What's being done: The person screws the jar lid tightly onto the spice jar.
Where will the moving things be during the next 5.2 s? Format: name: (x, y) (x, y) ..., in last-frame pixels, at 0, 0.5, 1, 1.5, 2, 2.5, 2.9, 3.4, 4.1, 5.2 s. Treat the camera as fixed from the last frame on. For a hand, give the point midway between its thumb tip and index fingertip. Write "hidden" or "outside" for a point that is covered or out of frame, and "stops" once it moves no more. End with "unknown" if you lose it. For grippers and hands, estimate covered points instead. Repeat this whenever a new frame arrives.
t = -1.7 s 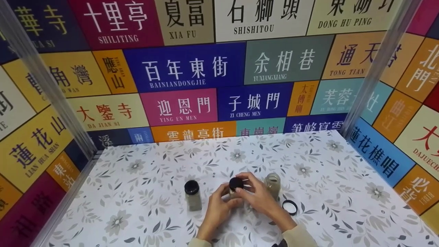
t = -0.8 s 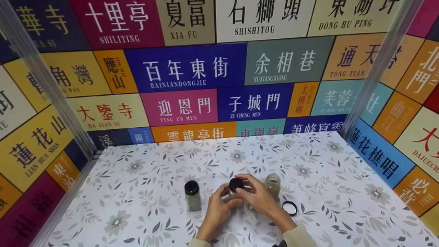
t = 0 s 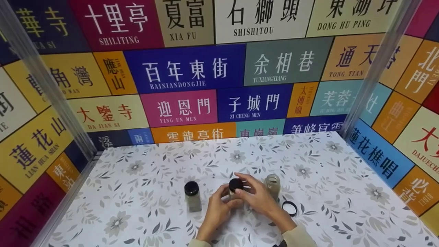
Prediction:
right hand: (240, 179) (239, 180) (239, 180) (239, 180) (238, 181) (237, 181) (237, 182) (238, 182) (237, 181) (250, 170)

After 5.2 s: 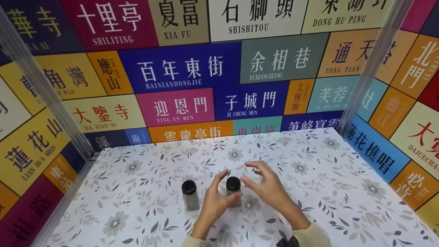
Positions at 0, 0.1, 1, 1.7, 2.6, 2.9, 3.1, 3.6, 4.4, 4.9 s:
black jar lid: (287, 205) (287, 205) (287, 205) (287, 205) (287, 205) (287, 206) (287, 207) (286, 205) (289, 191) (286, 175)
left hand: (239, 178) (240, 176) (263, 175) (270, 184) (273, 178) (276, 178) (277, 179) (276, 181) (274, 182) (274, 183)
right hand: (247, 168) (251, 166) (281, 170) (291, 181) (288, 197) (286, 200) (286, 204) (285, 203) (291, 187) (288, 170)

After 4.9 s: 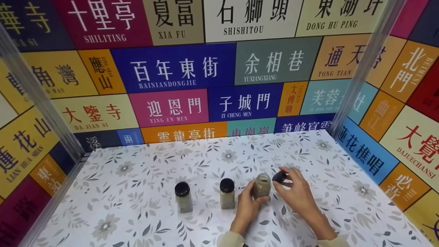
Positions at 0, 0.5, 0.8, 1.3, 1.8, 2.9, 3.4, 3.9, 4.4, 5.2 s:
black jar lid: (279, 177) (274, 171) (268, 174) (264, 176) stops
right hand: (281, 171) (275, 166) (269, 169) (265, 175) (265, 178) (265, 176) (266, 176) (266, 177) (268, 175) (268, 173)

